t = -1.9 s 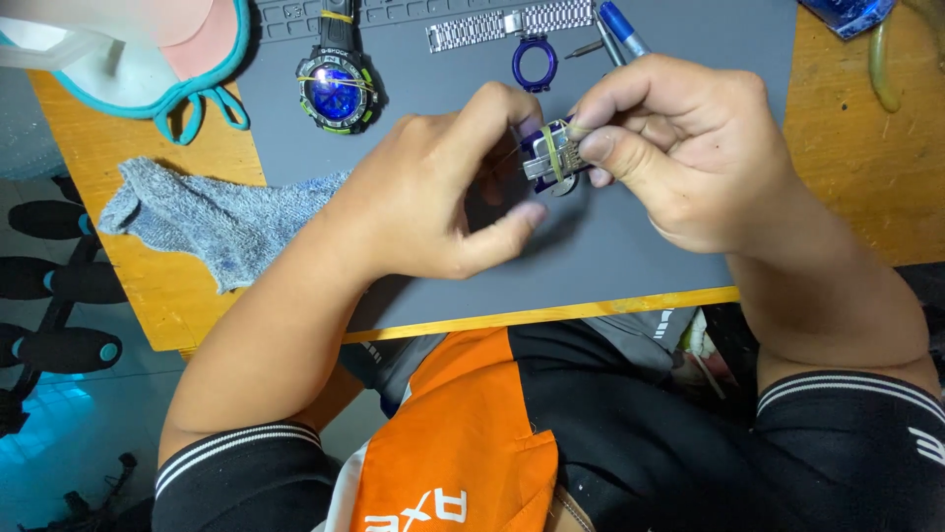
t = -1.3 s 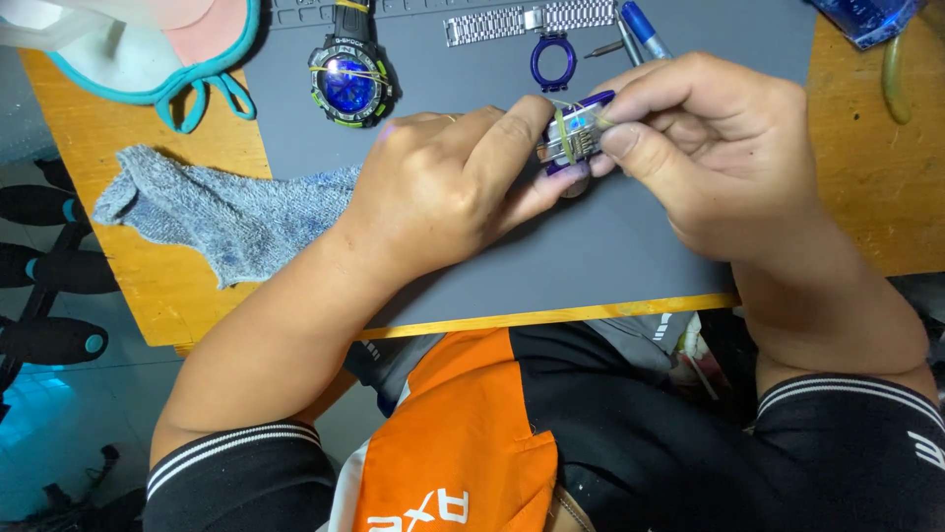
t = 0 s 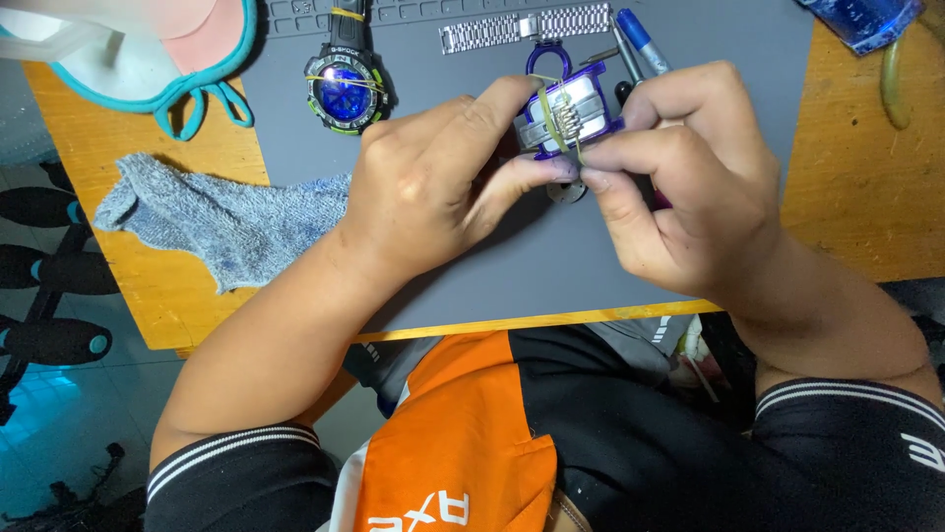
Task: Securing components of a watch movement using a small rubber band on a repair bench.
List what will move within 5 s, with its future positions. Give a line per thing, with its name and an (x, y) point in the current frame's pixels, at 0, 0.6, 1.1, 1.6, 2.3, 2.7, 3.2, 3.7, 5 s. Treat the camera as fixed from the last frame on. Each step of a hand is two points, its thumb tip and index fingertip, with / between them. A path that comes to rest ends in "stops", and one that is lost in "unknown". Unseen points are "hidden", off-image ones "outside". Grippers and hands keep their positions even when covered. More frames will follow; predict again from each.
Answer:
purple and silver watch case: (567, 111) (562, 117) (554, 83) (555, 69) (586, 193) (598, 215) (572, 153) (567, 133) (573, 124)
thin yellow rubber band: (573, 142) (568, 145) (565, 130) (566, 119) (588, 219) (613, 176) (581, 140) (588, 132) (563, 122)
left hand: (565, 167)/(533, 87) (562, 168)/(542, 96) (535, 132)/(542, 76) (522, 111)/(547, 84) (545, 221)/(591, 181) (577, 252)/(589, 187) (571, 189)/(540, 125) (562, 168)/(527, 100) (575, 197)/(565, 87)
right hand: (592, 159)/(600, 145) (586, 164)/(593, 152) (595, 151)/(610, 132) (605, 143)/(620, 122) (653, 145)/(671, 83) (636, 139)/(660, 88) (619, 160)/(637, 128) (597, 147)/(628, 180) (606, 126)/(618, 101)

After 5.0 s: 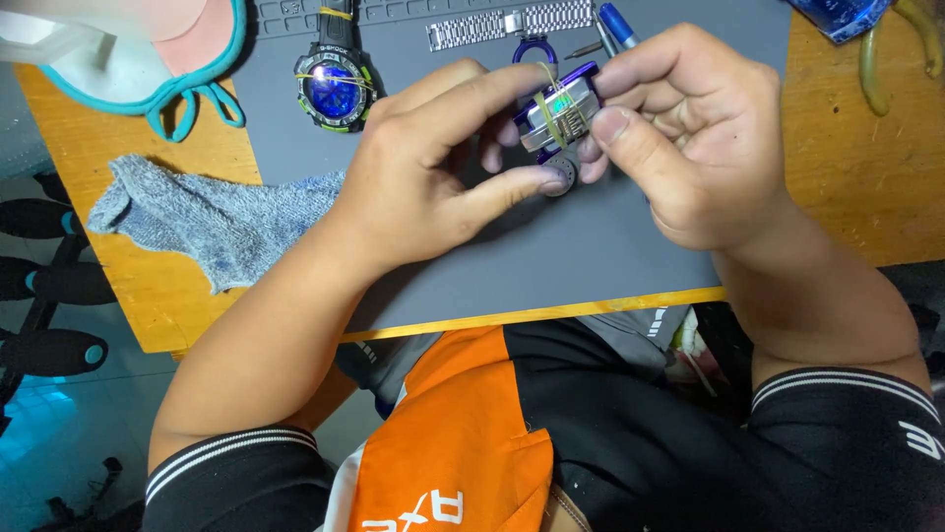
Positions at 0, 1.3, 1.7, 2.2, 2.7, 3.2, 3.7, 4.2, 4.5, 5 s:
purple and silver watch case: (560, 114) (553, 137) (554, 140) (555, 145) stops
thin yellow rubber band: (551, 112) (547, 143) (544, 148) (545, 154) stops
left hand: (564, 185)/(550, 77) (563, 205)/(529, 114) (559, 209)/(532, 114) (560, 213)/(533, 124) (561, 220)/(526, 133) (561, 221)/(527, 136) (558, 222)/(524, 140) (560, 216)/(529, 126) stops
right hand: (593, 116)/(603, 92) (589, 133)/(592, 104) (589, 136)/(592, 107) (588, 140)/(591, 114) (587, 142)/(585, 118) stops

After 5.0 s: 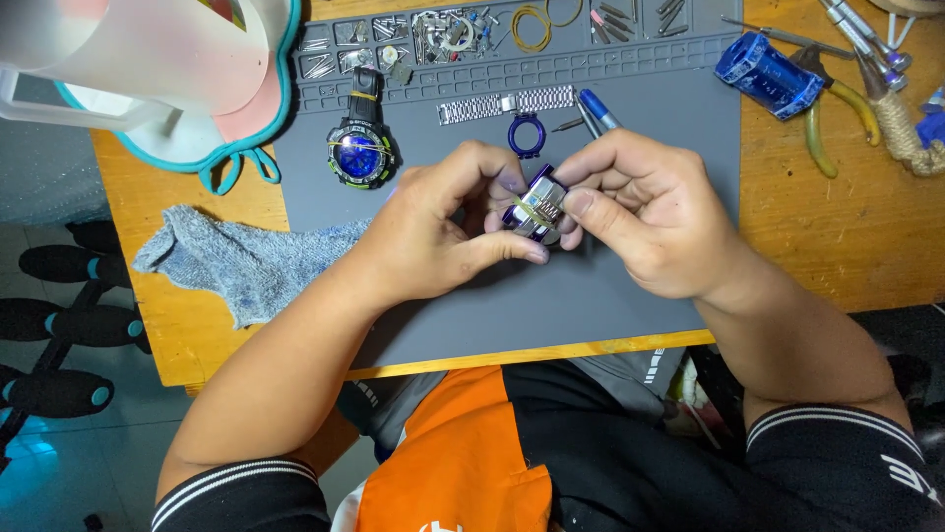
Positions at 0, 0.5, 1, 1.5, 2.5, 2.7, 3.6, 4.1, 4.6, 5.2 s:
purple and silver watch case: (537, 204) (546, 212) (534, 174) (528, 187) (522, 179) (519, 183) (503, 176) (526, 218) (537, 210) (538, 212)
thin yellow rubber band: (530, 210) (528, 208) (526, 171) (521, 185) (534, 194) (533, 198) (519, 204) (523, 222) stops
left hand: (544, 259)/(516, 189) (525, 246)/(505, 228) (549, 221)/(540, 139) (542, 218)/(530, 163) (535, 209)/(506, 159) (535, 216)/(507, 172) (501, 198)/(502, 232) (511, 238)/(520, 246) (508, 217)/(547, 251) (501, 209)/(545, 261)
right hand: (568, 199)/(558, 182) (576, 197)/(564, 184) (563, 183)/(558, 166) (554, 183)/(548, 170) (558, 205)/(580, 187) (559, 210)/(580, 187) (544, 216)/(564, 172) (561, 223)/(569, 172) (561, 211)/(569, 156) (565, 212)/(570, 159)

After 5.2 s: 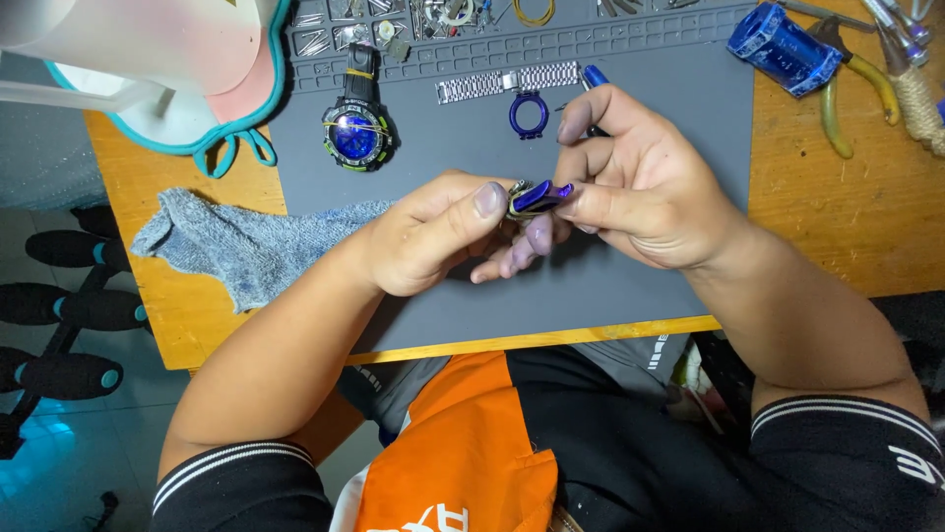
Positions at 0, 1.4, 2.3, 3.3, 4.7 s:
thin yellow rubber band: (521, 205) (521, 199) (527, 186) stops
left hand: (497, 193)/(544, 247) (541, 236)/(510, 183) (541, 212)/(497, 167) (544, 230)/(532, 164) (529, 219)/(539, 159)
right hand: (564, 197)/(570, 140) (587, 234)/(589, 186) (561, 221)/(567, 215) (555, 207)/(591, 181) (554, 208)/(564, 185)

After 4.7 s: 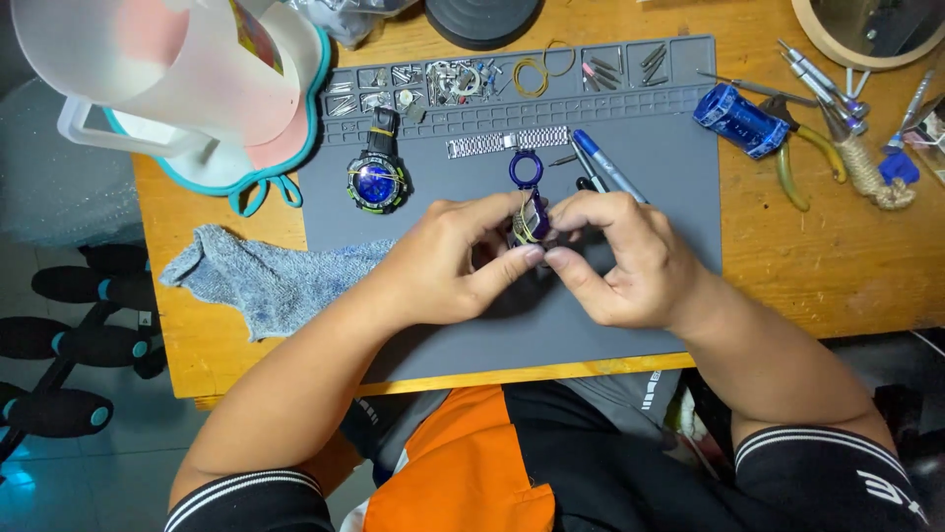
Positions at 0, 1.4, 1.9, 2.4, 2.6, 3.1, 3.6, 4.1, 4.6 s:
purple and silver watch case: (530, 220) (529, 209) (528, 200) (531, 203) (530, 204) (519, 183) (510, 177) (519, 191) (525, 199)
thin yellow rubber band: (527, 225) (550, 221) (540, 209) (553, 216) (552, 217) (563, 208) (548, 220) (544, 219) (533, 236)
left hand: (533, 253)/(540, 202) (515, 229)/(557, 212) (516, 222)/(559, 202) (520, 230)/(560, 203) (521, 233)/(559, 203) (520, 216)/(536, 180) (518, 208)/(522, 166) (525, 228)/(522, 166) (531, 240)/(527, 170)
right hand: (555, 242)/(563, 223) (582, 243)/(589, 226) (551, 231)/(579, 199) (551, 228)/(582, 194) (550, 227)/(582, 196) (585, 223)/(619, 211) (566, 277)/(580, 260) (565, 239)/(564, 213) (554, 260)/(551, 259)

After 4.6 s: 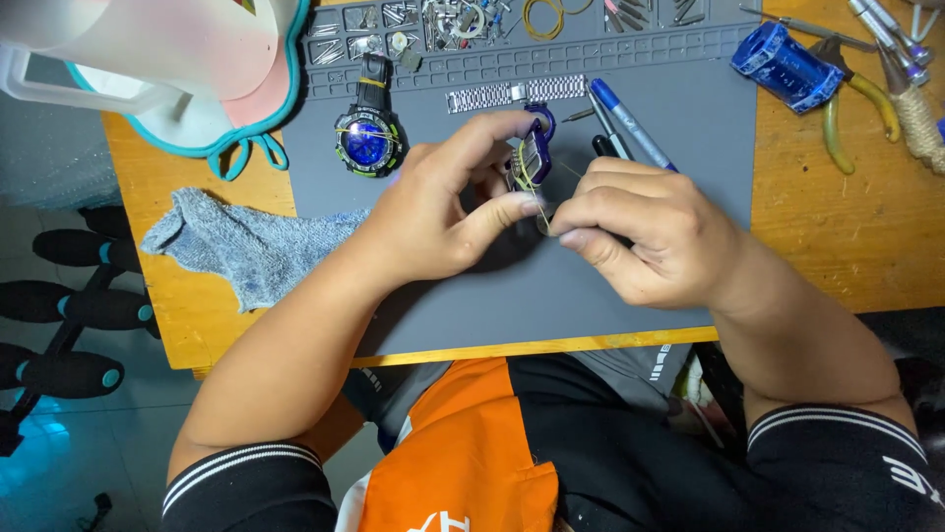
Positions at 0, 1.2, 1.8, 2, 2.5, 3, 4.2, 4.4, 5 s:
purple and silver watch case: (532, 160) (520, 172) (531, 182) (534, 186) (518, 183) (537, 200) (541, 177) (542, 179) (546, 197)
thin yellow rubber band: (540, 204) (563, 206) (541, 228) (541, 227) (559, 213) (602, 200) (580, 193) (582, 188) (572, 176)
left hand: (538, 207)/(535, 125) (525, 219)/(538, 142) (536, 231)/(534, 146) (535, 237)/(534, 150) (515, 227)/(537, 150) (534, 223)/(547, 161) (534, 194)/(538, 144) (540, 201)/(537, 156) (552, 235)/(559, 158)
right hand: (564, 232)/(560, 230) (599, 202)/(600, 197) (564, 264)/(551, 262) (567, 252)/(552, 259) (597, 215)/(593, 200) (838, 254)/(725, 39) (710, 222)/(642, 74) (704, 221)/(642, 83) (705, 220)/(638, 97)

